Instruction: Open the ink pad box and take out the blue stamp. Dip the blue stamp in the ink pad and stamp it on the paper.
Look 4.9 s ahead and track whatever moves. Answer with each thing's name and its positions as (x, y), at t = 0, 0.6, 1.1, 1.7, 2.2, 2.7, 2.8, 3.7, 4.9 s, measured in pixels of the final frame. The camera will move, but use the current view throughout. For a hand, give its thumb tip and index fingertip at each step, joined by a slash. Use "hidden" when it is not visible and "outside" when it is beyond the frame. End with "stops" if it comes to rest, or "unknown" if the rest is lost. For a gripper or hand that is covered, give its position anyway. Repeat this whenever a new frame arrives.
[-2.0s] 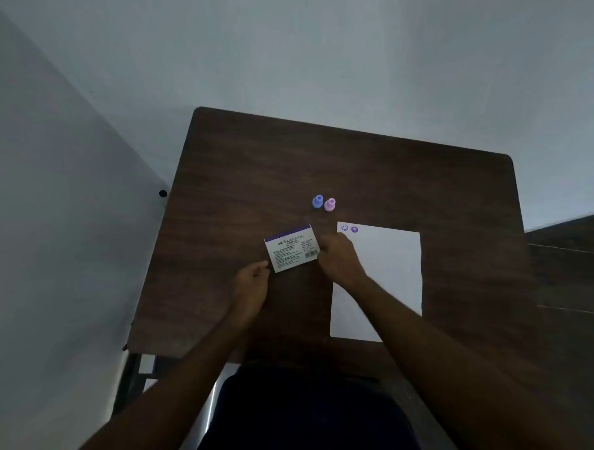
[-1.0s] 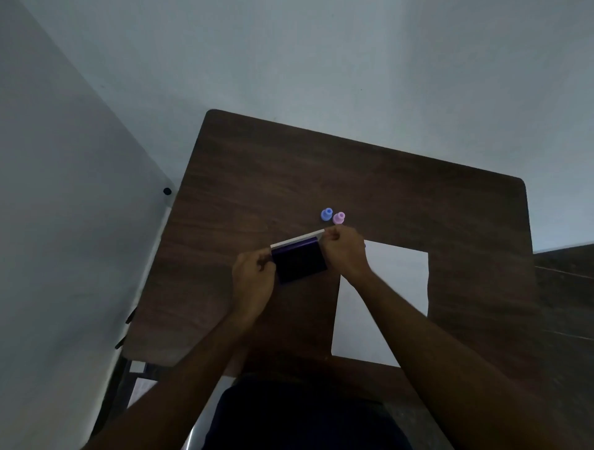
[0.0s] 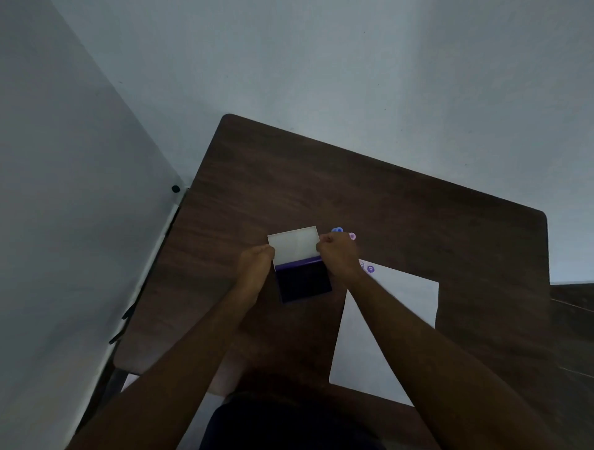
blue stamp: (338, 230) (333, 232) (323, 236) (315, 263) (307, 272) (302, 274) (299, 273) (314, 260) (317, 269)
blue stamp cap: hidden hidden (316, 236) (307, 262) (298, 272) (275, 279) (264, 281) (257, 294) hidden
left hand: (273, 251)/(276, 254) (263, 251)/(262, 239) (284, 252)/(287, 239) (306, 270)/(304, 253) (298, 281)/(295, 266) (276, 290)/(277, 270) (267, 292)/(264, 273) (263, 284)/(261, 267) (304, 304)/(281, 260)
right hand: (323, 246)/(318, 250) (329, 234)/(338, 227) (320, 238)/(322, 228) (318, 267)/(313, 256) (308, 277)/(304, 266) (303, 279)/(299, 269) (301, 278)/(295, 267) (320, 271)/(304, 255) (318, 267)/(316, 263)

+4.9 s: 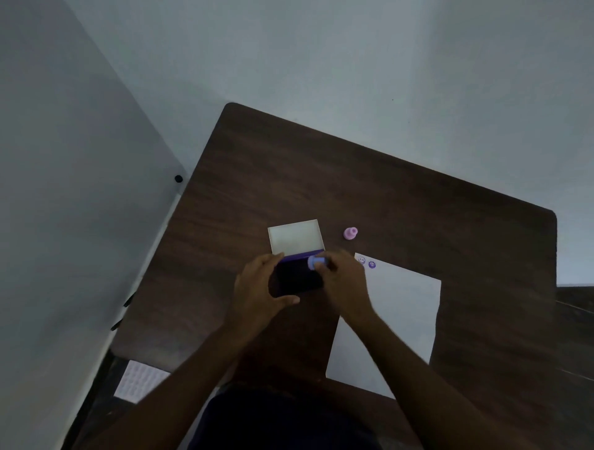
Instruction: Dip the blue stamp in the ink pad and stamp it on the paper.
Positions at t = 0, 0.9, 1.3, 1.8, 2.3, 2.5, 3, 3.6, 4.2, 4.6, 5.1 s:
blue stamp: (316, 264) hidden hidden hidden hidden hidden (311, 270) (398, 293) (426, 293) (405, 269) (387, 269)
left hand: (303, 298)/(281, 253) (298, 293)/(285, 256) (298, 288)/(285, 255) (298, 287)/(285, 254) (297, 286)/(285, 255) (297, 287)/(285, 255) (307, 295)/(288, 249) (385, 309)/(370, 275) (420, 306)/(409, 277) (384, 299)/(384, 271) (375, 309)/(375, 277)
right hand: (317, 262)/(316, 257) (296, 275)/(301, 267) (299, 275)/(301, 269) (286, 295)/(296, 269) (287, 296)/(298, 269) (289, 288)/(298, 268) (307, 275)/(309, 268) (412, 299)/(380, 274) (439, 299)/(422, 287) (399, 268)/(409, 272) (381, 272)/(389, 270)

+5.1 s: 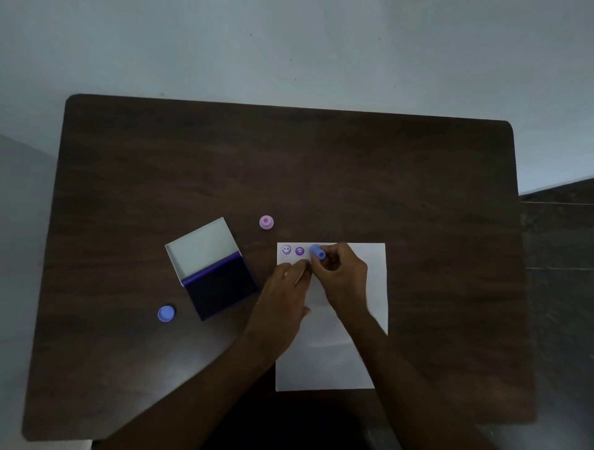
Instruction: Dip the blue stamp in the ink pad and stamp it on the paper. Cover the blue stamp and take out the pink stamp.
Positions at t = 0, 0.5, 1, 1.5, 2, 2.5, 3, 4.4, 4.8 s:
blue stamp: (318, 252) (316, 252) (314, 251) hidden hidden hidden hidden (242, 318) (210, 326)
blue stamp cap: (166, 314) (166, 314) (166, 314) (166, 314) (166, 314) (166, 314) (166, 314) (167, 313) (175, 304)
left hand: (314, 301)/(308, 264) (314, 304)/(304, 265) (315, 305)/(303, 269) (316, 300)/(307, 263) (317, 300)/(307, 264) (315, 300)/(306, 265) (311, 300)/(308, 270) (158, 328)/(160, 317) (172, 324)/(154, 301)
right hand: (311, 258)/(323, 252) (310, 258)/(322, 253) (302, 258)/(316, 249) (293, 263)/(307, 238) (292, 262)/(305, 237) (292, 263)/(305, 237) (292, 263)/(307, 236) (245, 324)/(223, 313) (213, 332)/(196, 320)

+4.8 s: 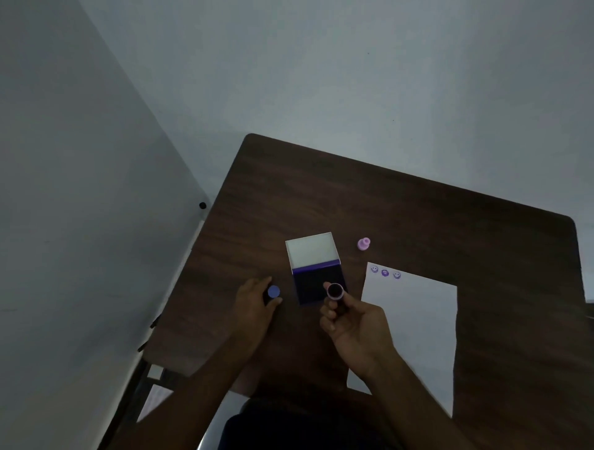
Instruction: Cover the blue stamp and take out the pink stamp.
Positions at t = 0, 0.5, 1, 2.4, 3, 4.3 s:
blue stamp: (335, 292) (330, 292) (318, 291) (308, 283) (303, 280) (328, 270)
blue stamp cap: (273, 291) (273, 285) (287, 289) (303, 283) (297, 280) (320, 271)
left hand: (281, 299)/(269, 279) (278, 289)/(272, 277) (296, 298)/(294, 279) (302, 296)/(291, 279) (295, 291)/(292, 278) (327, 280)/(324, 263)
right hand: (339, 295)/(323, 288) (334, 294)/(318, 288) (324, 292)/(308, 287) (313, 280)/(309, 276) (309, 283)/(307, 276) (333, 273)/(333, 269)

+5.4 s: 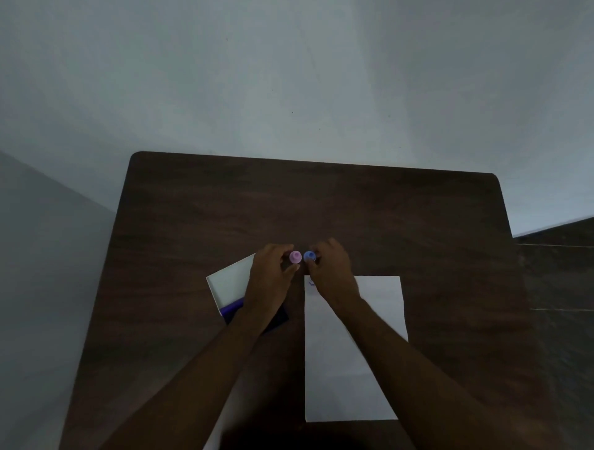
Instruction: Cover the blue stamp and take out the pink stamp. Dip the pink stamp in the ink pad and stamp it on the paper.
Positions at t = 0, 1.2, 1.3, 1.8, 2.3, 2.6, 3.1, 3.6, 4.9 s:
pink stamp: (295, 256) (282, 271) (277, 277) (265, 303) (231, 339) (214, 360) (194, 375) (191, 415) (212, 433)
pink stamp cap: (295, 260) (271, 270) (266, 277) (252, 303) (191, 342) (161, 375) (182, 372) hidden hidden
left hand: (298, 253)/(286, 249) (261, 267)/(260, 254) (259, 273)/(266, 259) (257, 304)/(254, 284) (205, 344)/(198, 324) (180, 371)/(172, 357) (198, 366)/(190, 357) (229, 406)/(207, 355) (232, 395)/(217, 349)
right hand: (308, 259)/(310, 257) (277, 269)/(279, 268) (273, 276)/(277, 273) (269, 301)/(267, 284) (244, 329)/(239, 316) (232, 351)/(228, 334) (220, 358)/(211, 343) (225, 394)/(211, 363) outside/(230, 375)

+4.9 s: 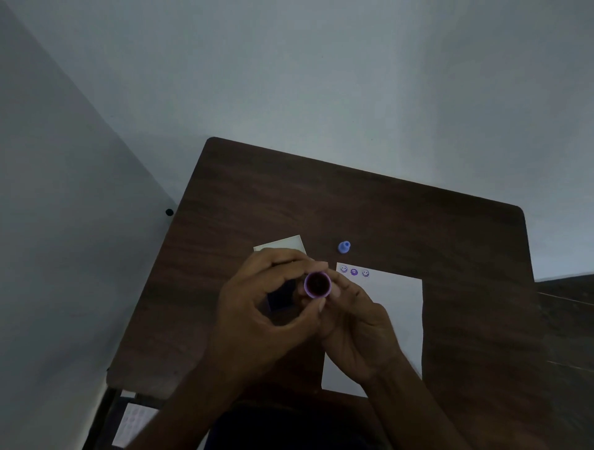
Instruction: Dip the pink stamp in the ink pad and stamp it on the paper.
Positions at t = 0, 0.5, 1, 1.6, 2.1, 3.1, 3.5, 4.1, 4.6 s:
pink stamp: (317, 284) (316, 277) (303, 266) (288, 288) hidden hidden (287, 288) (355, 276) (394, 280)
left hand: (315, 285)/(297, 265) (319, 276)/(315, 245) (303, 271)/(299, 237) (289, 313)/(273, 274) (283, 309)/(272, 275) (280, 308)/(273, 273) (285, 313)/(273, 271) (364, 299)/(341, 261) (401, 297)/(389, 261)
right hand: (336, 311)/(310, 277) (314, 277)/(294, 262) (304, 268)/(286, 264) (283, 301)/(289, 288) (283, 302)/(288, 283) (280, 302)/(285, 283) (280, 304)/(286, 284) (364, 280)/(337, 265) (405, 281)/(375, 262)

